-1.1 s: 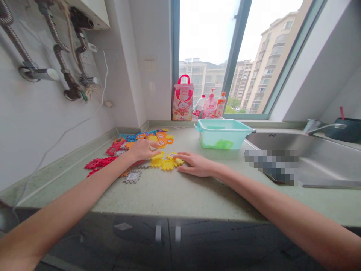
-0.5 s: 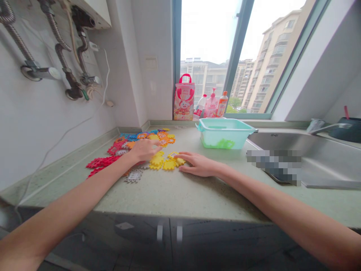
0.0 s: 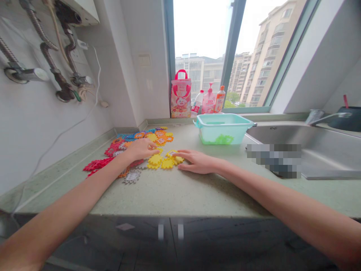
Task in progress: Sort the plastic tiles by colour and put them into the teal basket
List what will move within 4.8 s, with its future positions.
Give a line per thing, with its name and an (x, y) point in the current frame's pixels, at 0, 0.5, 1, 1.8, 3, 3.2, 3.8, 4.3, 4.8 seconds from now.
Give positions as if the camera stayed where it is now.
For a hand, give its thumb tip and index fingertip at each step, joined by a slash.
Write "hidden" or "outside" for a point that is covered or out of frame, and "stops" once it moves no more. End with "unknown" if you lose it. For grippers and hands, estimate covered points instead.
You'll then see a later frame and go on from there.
yellow gear-edged tile: (151, 137) (151, 137) (153, 140) (154, 141) (168, 144) (166, 143) (165, 145) (167, 144) (170, 147)
left hand: (159, 151)/(156, 149) (153, 144)/(147, 141) (153, 144)/(152, 139) (153, 146)/(153, 138) (157, 147)/(162, 142) (158, 146)/(159, 142) (159, 146)/(156, 142) (159, 147)/(165, 144) (158, 147)/(165, 144)
right hand: (177, 168)/(171, 156) (177, 168)/(171, 156) (177, 168)/(171, 156) (177, 168)/(171, 156) (177, 163)/(172, 154) (177, 165)/(172, 155) (177, 165)/(172, 155) (177, 165)/(172, 156) (179, 158)/(174, 151)

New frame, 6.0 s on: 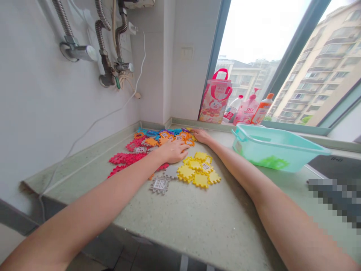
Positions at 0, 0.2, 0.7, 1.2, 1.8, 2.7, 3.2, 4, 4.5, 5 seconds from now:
bunch of yellow plastic tiles: (197, 171) (197, 171) (197, 171) (197, 171) (197, 171) (209, 169) (217, 168) (205, 168) (206, 167) (209, 170)
yellow gear-edged tile: (190, 130) (194, 132) (207, 144) (226, 164) (230, 166) (241, 170) (247, 169) (245, 169) (250, 171) (250, 171)
yellow gear-edged tile: hidden hidden (208, 173) (229, 175) (236, 182) (261, 193) (261, 193) (261, 193) (261, 193) (259, 189)
left hand: (188, 152)/(191, 147) (188, 152)/(190, 148) (187, 151)/(188, 147) (177, 174)/(176, 165) (173, 175)/(178, 173) (219, 182)/(214, 157) (226, 173)/(223, 158) (186, 165)/(196, 156) (190, 160)/(195, 153) (198, 173)/(205, 165)
right hand: (194, 133)/(190, 130) (197, 134)/(194, 134) (211, 147)/(206, 146) (227, 165)/(219, 161) (228, 168)/(218, 163) (225, 172)/(219, 165) (231, 172)/(227, 166) (248, 164)/(242, 155) (247, 177)/(240, 171) (257, 198)/(244, 176)

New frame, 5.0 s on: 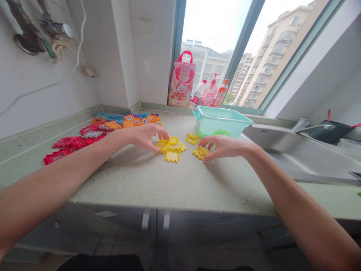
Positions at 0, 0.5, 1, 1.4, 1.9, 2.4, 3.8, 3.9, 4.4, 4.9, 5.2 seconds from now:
bunch of yellow plastic tiles: (170, 147) (169, 147) (170, 152) (171, 152) (176, 154) (178, 156) (185, 154) (185, 155) (184, 157) (226, 109) (236, 114)
yellow gear-edged tile: (201, 153) (199, 152) (199, 152) (200, 146) (184, 155) (184, 157) hidden hidden hidden hidden hidden
left hand: (159, 150)/(167, 143) (161, 152)/(166, 143) (169, 159)/(174, 151) (172, 160)/(175, 151) (176, 163)/(181, 147) (175, 167)/(184, 148) (181, 160)/(182, 156) (181, 155)/(180, 152) (173, 136)/(172, 134) (175, 141)/(174, 139) (176, 143)/(175, 140)
right hand: (203, 161)/(198, 148) (198, 153)/(198, 147) (198, 157)/(194, 150) (199, 153)/(193, 145) (183, 164)/(177, 154) (183, 167)/(176, 156) (180, 166)/(178, 152) (181, 165)/(178, 153) (184, 164)/(179, 156) (221, 114)/(225, 106) (231, 115)/(235, 111)

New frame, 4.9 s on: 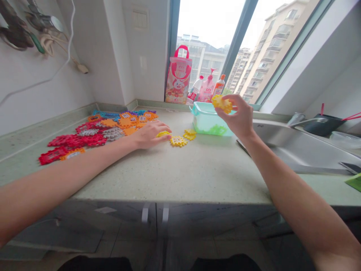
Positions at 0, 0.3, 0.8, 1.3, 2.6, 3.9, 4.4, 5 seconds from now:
bunch of yellow plastic tiles: (222, 104) (231, 109) (228, 111) (226, 116) hidden hidden hidden hidden
yellow gear-edged tile: (190, 135) (190, 135) (190, 135) (190, 135) (188, 135) (193, 134) (183, 143) (187, 132)
plain yellow gear-edged tile: (164, 135) (165, 137) (165, 137) (165, 137) (165, 137) (165, 137) (170, 139) (171, 139)
left hand: (171, 137)/(171, 135) (173, 140)/(172, 136) (172, 140)/(172, 137) (172, 142)/(172, 138) (172, 146)/(172, 137) (172, 147)/(174, 138) (175, 151)/(178, 137) (175, 151)/(178, 136)
right hand: (217, 109)/(220, 101) (226, 110)/(231, 106) (225, 111)/(227, 110) (223, 112)/(224, 114) (191, 137)/(188, 131) (196, 140)/(193, 135) (184, 149)/(179, 143) (188, 139)/(186, 132)

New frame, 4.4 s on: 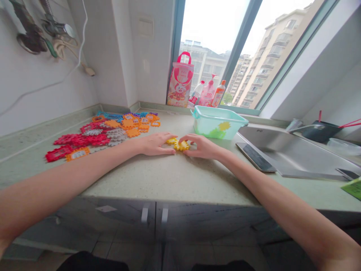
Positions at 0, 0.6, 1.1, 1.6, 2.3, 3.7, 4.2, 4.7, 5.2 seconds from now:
yellow gear-edged tile: (184, 145) (188, 135) (186, 143) (186, 145) (188, 139) (185, 144) (186, 144) (185, 145) (189, 140)
yellow tile with white label: (179, 147) (179, 147) (184, 145) (183, 147) (180, 144) (185, 147) (186, 146) (186, 146) (190, 142)
plain yellow gear-edged tile: (171, 141) (173, 141) (172, 141) (173, 140) (171, 141) (175, 144) (177, 144) (173, 148) (173, 148)
left hand: (176, 153)/(179, 139) (176, 152)/(178, 138) (176, 153)/(178, 138) (176, 152)/(178, 138) (175, 151)/(178, 142) (176, 148)/(177, 145) (176, 149)/(181, 146) (175, 144)/(182, 134) (174, 143)/(179, 137)
right hand: (185, 151)/(180, 145) (189, 141)/(187, 135) (184, 151)/(183, 143) (183, 153)/(182, 145) (186, 146)/(186, 138) (178, 155)/(176, 143) (179, 152)/(179, 144) (181, 152)/(181, 143) (186, 146)/(187, 139)

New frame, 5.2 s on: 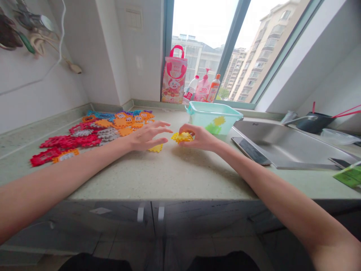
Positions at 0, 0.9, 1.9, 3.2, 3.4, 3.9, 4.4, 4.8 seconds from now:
yellow gear-edged tile: (183, 137) (223, 109) (216, 113) hidden hidden hidden hidden hidden
yellow tile with white label: (181, 139) (223, 111) (216, 114) hidden hidden hidden hidden hidden
plain yellow gear-edged tile: (156, 148) (158, 149) (158, 149) (160, 142) (162, 142) (168, 145) (172, 147) (190, 122)
left hand: (168, 141)/(173, 134) (169, 148)/(171, 144) (168, 148)/(171, 144) (166, 152)/(171, 137) (168, 151)/(172, 136) (169, 153)/(171, 142) (170, 151)/(173, 144) (167, 143)/(169, 145)
right hand: (180, 144)/(181, 136) (216, 111)/(221, 107) (216, 111)/(215, 114) (205, 116)/(201, 105) (190, 129)/(183, 118) (176, 146)/(170, 141) (175, 147)/(180, 143) (195, 117)/(193, 116)

